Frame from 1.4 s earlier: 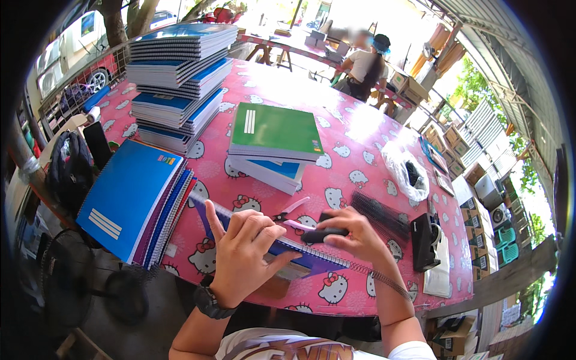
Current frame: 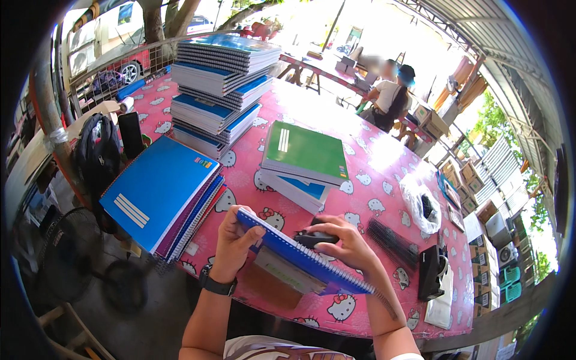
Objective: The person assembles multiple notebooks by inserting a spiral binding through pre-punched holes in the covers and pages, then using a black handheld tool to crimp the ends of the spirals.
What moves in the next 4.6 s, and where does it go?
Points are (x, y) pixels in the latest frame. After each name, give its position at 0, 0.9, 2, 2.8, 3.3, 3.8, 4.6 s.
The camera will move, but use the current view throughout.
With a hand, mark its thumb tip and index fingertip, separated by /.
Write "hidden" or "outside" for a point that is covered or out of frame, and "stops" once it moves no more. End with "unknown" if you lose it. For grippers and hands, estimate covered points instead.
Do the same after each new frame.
dark blue spiral notebook: (301, 259) (308, 265) (326, 266) (360, 284) (326, 256) (151, 191) (165, 187)
black handheld tool: (314, 238) (316, 235) (366, 263) stops
left hand: (264, 228)/(252, 216) (278, 236)/(269, 202) (281, 223)/(278, 211) (342, 276)/(345, 268) (282, 233)/(279, 217) (189, 109)/(178, 116) (262, 268)/(256, 233)
right hand: (330, 252)/(312, 236) (345, 256)/(313, 235) (369, 267)/(380, 258) (351, 287)/(362, 270) (357, 272)/(380, 234) (367, 239)/(367, 234) (291, 168)/(292, 165)

